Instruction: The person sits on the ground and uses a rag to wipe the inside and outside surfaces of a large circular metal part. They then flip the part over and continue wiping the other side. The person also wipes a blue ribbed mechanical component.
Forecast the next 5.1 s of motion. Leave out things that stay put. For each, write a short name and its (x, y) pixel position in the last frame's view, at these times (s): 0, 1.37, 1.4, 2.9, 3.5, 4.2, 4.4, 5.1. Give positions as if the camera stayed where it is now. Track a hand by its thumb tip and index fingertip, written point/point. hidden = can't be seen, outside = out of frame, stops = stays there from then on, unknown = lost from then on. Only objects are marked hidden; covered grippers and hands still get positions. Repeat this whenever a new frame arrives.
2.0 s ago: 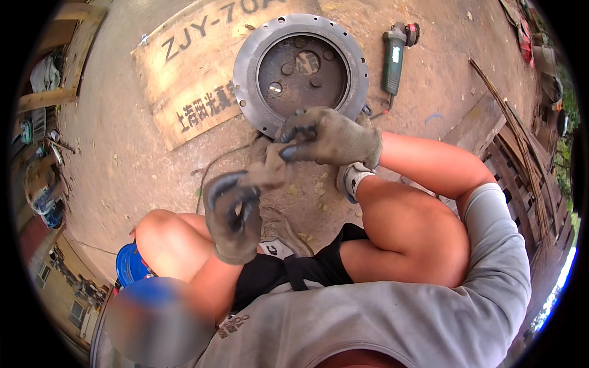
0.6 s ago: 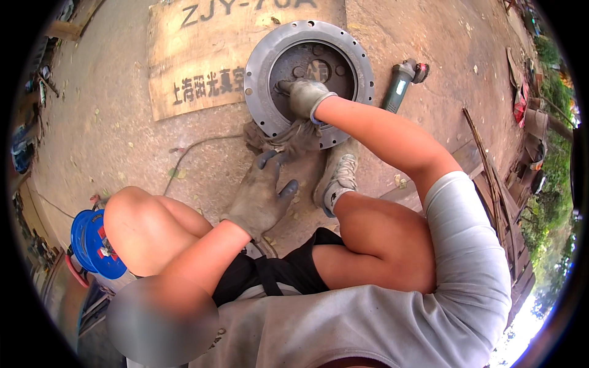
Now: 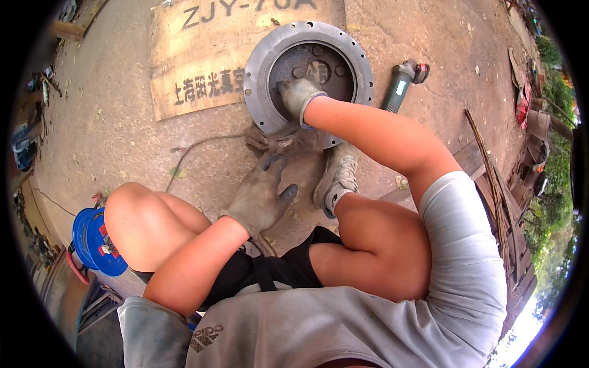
brown cloth rag: (281, 137) (286, 136) (286, 136) (279, 130) (298, 140) (300, 180) (249, 151) (185, 277)
left hand: (292, 189)/(284, 159) (304, 216)/(302, 187) (304, 217)/(301, 187) (290, 218)/(293, 199) (281, 151)/(262, 112) (270, 131)/(274, 137) (201, 121)/(213, 136) (100, 284)/(109, 248)
right hand: (288, 98)/(284, 91) (291, 103)/(289, 98) (290, 103)/(289, 98) (291, 102)/(285, 97) (315, 130)/(302, 120) (337, 175)/(328, 143) (301, 173)/(301, 147) (238, 298)/(198, 243)

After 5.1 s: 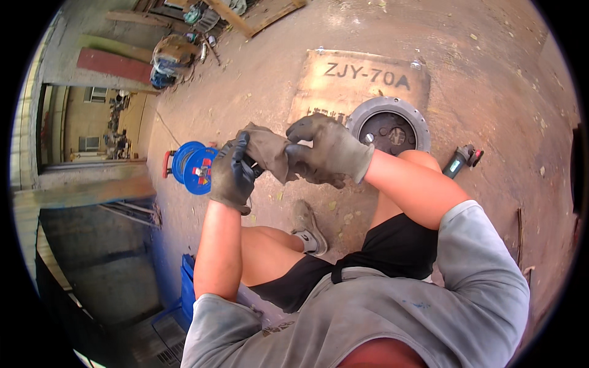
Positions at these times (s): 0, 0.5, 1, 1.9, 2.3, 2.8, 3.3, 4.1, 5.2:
brown cloth rag: (276, 153) (287, 140) (346, 141) (378, 165) (378, 169) (376, 169) (374, 159) (350, 176) (371, 171)
left hand: (240, 135)/(253, 132) (278, 133)/(293, 121) (348, 153)/(348, 155) (375, 170)/(370, 171) (374, 176)/(374, 173) (372, 176)/(372, 174) (368, 173)/(368, 173) (356, 156)/(362, 161) (371, 163)/(374, 169)
right hand: (290, 159)/(292, 141) (282, 109)/(274, 120) (360, 59)/(359, 61) (376, 140)/(375, 137) (380, 145)/(381, 140) (375, 149)/(376, 145) (381, 151)/(381, 144) (354, 171)/(357, 168) (378, 142)/(375, 141)

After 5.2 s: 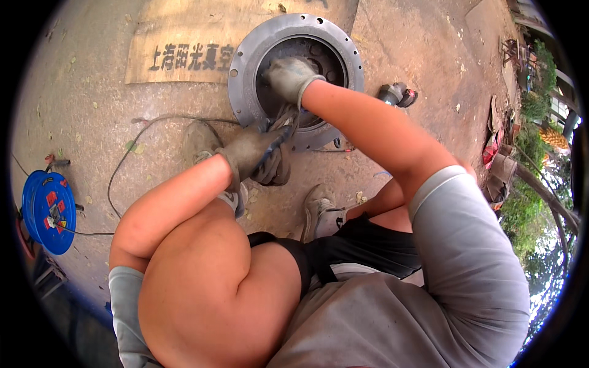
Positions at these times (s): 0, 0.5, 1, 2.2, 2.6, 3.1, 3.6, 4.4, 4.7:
brown cloth rag: (281, 133) (274, 139) (275, 134) (274, 125) (260, 112) (242, 139) (282, 140) (274, 145) (277, 149)
left hand: (288, 127)/(289, 133) (280, 132)/(280, 134) (275, 131)/(275, 133) (267, 121)/(277, 119) (240, 96)/(255, 87) (255, 119)/(255, 116) (289, 132)/(284, 132) stops
right hand: (279, 84)/(272, 81) (275, 93)/(274, 89) (279, 87)/(276, 85) (290, 115)/(285, 103) (289, 89)/(280, 80) (255, 137)/(255, 127) (284, 80)/(289, 70) (277, 95)/(275, 90) (276, 96)/(270, 82)

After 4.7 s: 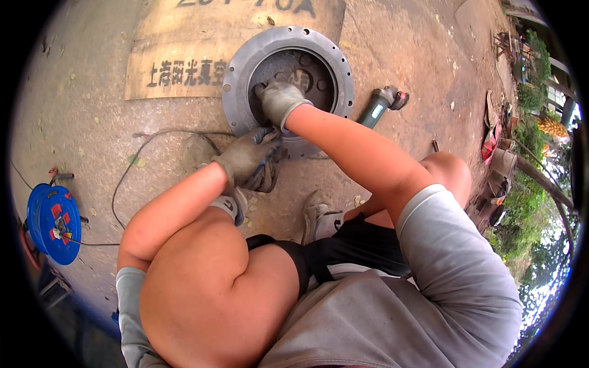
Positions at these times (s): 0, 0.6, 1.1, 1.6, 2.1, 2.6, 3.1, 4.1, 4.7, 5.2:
brown cloth rag: (272, 158) (268, 161) (264, 160) (267, 156) (268, 149) (278, 144) (331, 151) (334, 136) (221, 58) (96, 57)
round metal housing with blue ribbed back: (289, 89) (289, 89) (289, 89) (289, 89) (289, 89) (289, 89) (289, 89) (287, 90) (239, 20) (185, 29)
left hand: (279, 142)/(281, 138) (269, 147)/(271, 139) (267, 149)/(266, 141) (269, 146)/(267, 139) (271, 148)/(270, 138) (279, 127)/(295, 136) (298, 158)/(305, 151) (228, 94)/(224, 92) (194, 17)/outside (72, 35)/(123, 6)
right hand: (269, 107)/(263, 93) (267, 108)/(263, 97) (260, 118)/(263, 109) (271, 107)/(264, 88) (264, 107)/(264, 105) (276, 161)/(283, 118) (337, 123)/(340, 114) (358, 106)/(353, 108) (261, 1)/(255, 15) (102, 42)/(115, 20)

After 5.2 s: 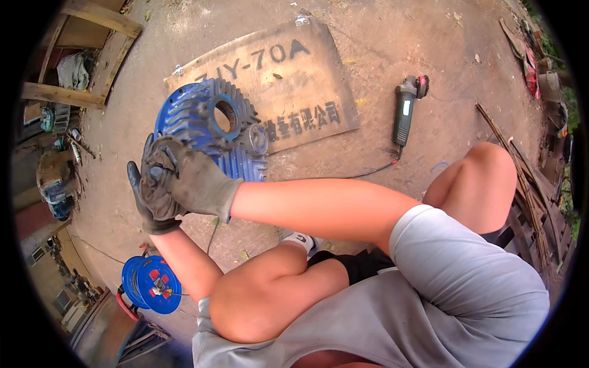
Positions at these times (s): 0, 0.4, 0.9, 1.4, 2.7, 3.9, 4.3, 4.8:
brown cloth rag: (161, 179) (251, 163) (345, 90) (293, 129) (282, 130) (282, 140) (281, 128) (285, 124)
round metal housing with blue ribbed back: (212, 131) (203, 148) (201, 149) (189, 155) (196, 151) stops
left hand: (130, 167)/(157, 139) (154, 164)/(155, 146) (145, 156)/(144, 144) (129, 161)/(130, 154) (141, 157)/(137, 145) (137, 162)/(136, 149) (142, 156)/(141, 146) (139, 153)/(138, 142)
right hand: (160, 171)/(159, 152) (278, 115)/(256, 130) (361, 67)/(332, 62) (271, 140)/(260, 129) (260, 150)/(259, 136) (265, 139)/(252, 137) (254, 146)/(250, 138) (257, 144)/(254, 135)

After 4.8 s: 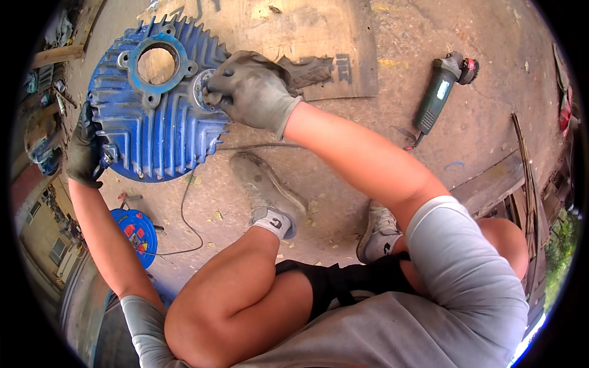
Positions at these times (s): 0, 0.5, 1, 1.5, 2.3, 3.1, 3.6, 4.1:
brown cloth rag: (267, 74) (265, 85) (265, 95) (262, 88) (333, 19) (286, 54) (228, 69) (224, 98)
round metal housing with blue ribbed back: (159, 99) (161, 100) (159, 100) (156, 99) (160, 82) (183, 73) (159, 83) (158, 81)
left hand: (88, 115)/(94, 99) (94, 119)/(95, 100) (95, 120)/(93, 101) (94, 107)/(103, 96) (138, 47)/(124, 39) (174, 30)/(145, 15) (133, 61)/(125, 40) (131, 65)/(126, 43)
right hand: (222, 98)/(222, 85) (216, 96)/(207, 105) (251, 65)/(246, 56) (255, 66)/(251, 61) (320, 44)/(313, 13) (318, 29)/(293, 24) (232, 72)/(224, 64) (211, 73)/(217, 70)

